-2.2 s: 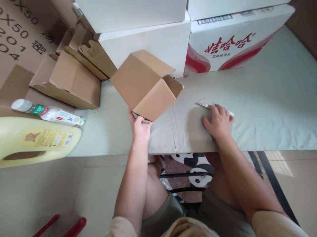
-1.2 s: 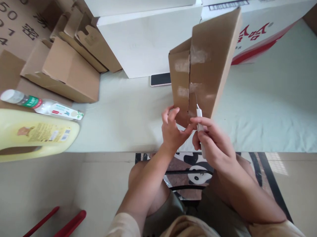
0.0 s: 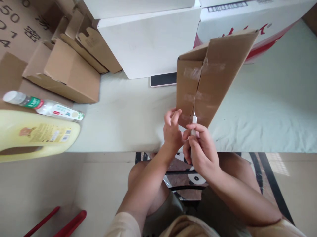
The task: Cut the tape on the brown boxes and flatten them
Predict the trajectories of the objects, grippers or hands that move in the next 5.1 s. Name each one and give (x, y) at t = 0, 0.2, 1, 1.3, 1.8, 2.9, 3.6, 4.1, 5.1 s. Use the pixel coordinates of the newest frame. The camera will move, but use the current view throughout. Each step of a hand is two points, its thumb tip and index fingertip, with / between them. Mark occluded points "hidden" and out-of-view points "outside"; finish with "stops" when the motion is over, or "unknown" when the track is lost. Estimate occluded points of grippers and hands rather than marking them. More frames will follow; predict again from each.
brown cardboard box: (209, 78) (209, 77) (225, 79) (210, 76) (202, 73) (182, 77) (175, 87) (180, 93) (185, 101)
white utility knife: (194, 124) (206, 123) (200, 120) (189, 126) (184, 139) (200, 147) (207, 122) hidden hidden
left hand: (187, 124)/(178, 111) (189, 124)/(179, 111) (191, 124)/(186, 113) (186, 123)/(177, 110) (185, 122)/(174, 108) (166, 112)/(162, 104) (153, 116)/(152, 103) (156, 107)/(156, 113) (148, 108)/(144, 119)
right hand: (190, 137)/(185, 132) (198, 139)/(193, 136) (195, 129)/(194, 126) (185, 134)/(183, 132) (179, 136)/(178, 133) (198, 147)/(194, 146) (204, 119)/(202, 111) (198, 118)/(200, 110) (224, 108)/(223, 122)

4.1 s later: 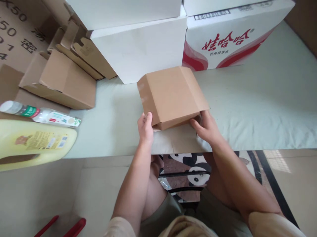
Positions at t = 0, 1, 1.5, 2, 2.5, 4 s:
brown cardboard box: (172, 97) (177, 104) (176, 109) stops
left hand: (149, 111)/(150, 116) (142, 112)/(139, 123) (149, 113)/(146, 116) (149, 114)/(147, 118) (150, 115)/(148, 117) (137, 110)/(145, 114)
right hand: (192, 120)/(193, 112) (214, 109)/(215, 123) (213, 111)/(218, 124) (213, 112)/(218, 125) (211, 112)/(215, 124) (213, 110)/(217, 125)

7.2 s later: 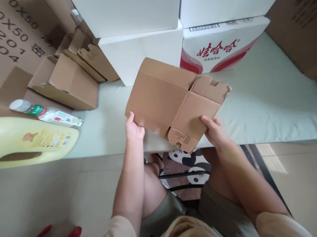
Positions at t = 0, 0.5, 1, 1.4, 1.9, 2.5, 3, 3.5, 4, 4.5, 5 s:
brown cardboard box: (176, 104) (286, 93) (292, 29) (257, 53) stops
brown cardboard box: (68, 83) (68, 83) (68, 83) (68, 83) (68, 83) (82, 83) (168, 116) (182, 119) (176, 123) stops
left hand: (132, 111)/(132, 108) (134, 114)/(137, 112) (135, 111)/(139, 111) (132, 112)/(136, 114) (112, 118)/(114, 121) (113, 119)/(114, 125) (92, 133)/(102, 126) unknown
right hand: (199, 116)/(196, 115) (289, 118)/(298, 123) (255, 65)/(246, 76) (220, 106)/(221, 112) (142, 107)/(140, 106) (76, 90)/(77, 81) (169, 106)/(170, 108) (200, 109)/(194, 107) (198, 114)/(200, 104) (200, 115)/(197, 107) (201, 116)/(197, 106)

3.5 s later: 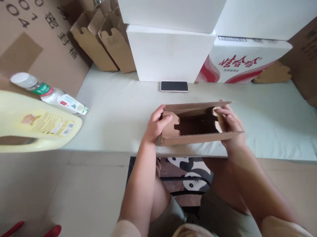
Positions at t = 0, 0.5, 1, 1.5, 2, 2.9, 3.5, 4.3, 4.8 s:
brown cardboard box: (198, 124) (191, 126) (191, 125) (192, 125) (191, 124) (192, 125) (190, 124) (183, 116) (194, 106)
right hand: (229, 116)/(218, 113) (224, 122)/(226, 112) (225, 122)/(222, 114) (226, 123)/(223, 113) (225, 125)/(221, 114) (225, 125)/(220, 116) (231, 123)/(220, 108) (224, 120)/(218, 115) (220, 124)/(214, 114)

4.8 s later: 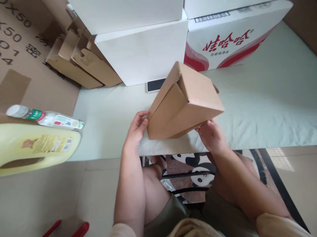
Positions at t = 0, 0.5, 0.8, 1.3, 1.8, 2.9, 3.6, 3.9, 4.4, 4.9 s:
white utility knife: (205, 134) (205, 134) (205, 134) (205, 134) (201, 116) (209, 110) (195, 121) (194, 125) (192, 125) (191, 126)
brown cardboard box: (183, 102) (183, 101) (182, 102) (173, 108) (161, 106) hidden (160, 108) (157, 105) (154, 103) (150, 100)
right hand: (205, 121)/(200, 110) (195, 124)/(192, 112) (195, 124)/(192, 111) (196, 125)/(188, 115) (200, 122)/(200, 115) (210, 116)/(199, 116) (197, 126)/(188, 130) (195, 129)/(188, 135) (194, 131)/(182, 128) (193, 131)/(182, 129)

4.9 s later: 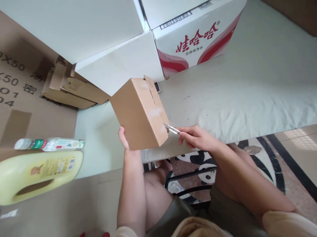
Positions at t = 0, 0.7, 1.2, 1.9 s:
white utility knife: (174, 130) (186, 115) (186, 106) hidden
brown cardboard box: (132, 112) (126, 110) (153, 113) (161, 109)
right hand: (177, 134)/(168, 133) (187, 123)/(181, 117) (181, 134)/(178, 115) (179, 130)/(179, 119)

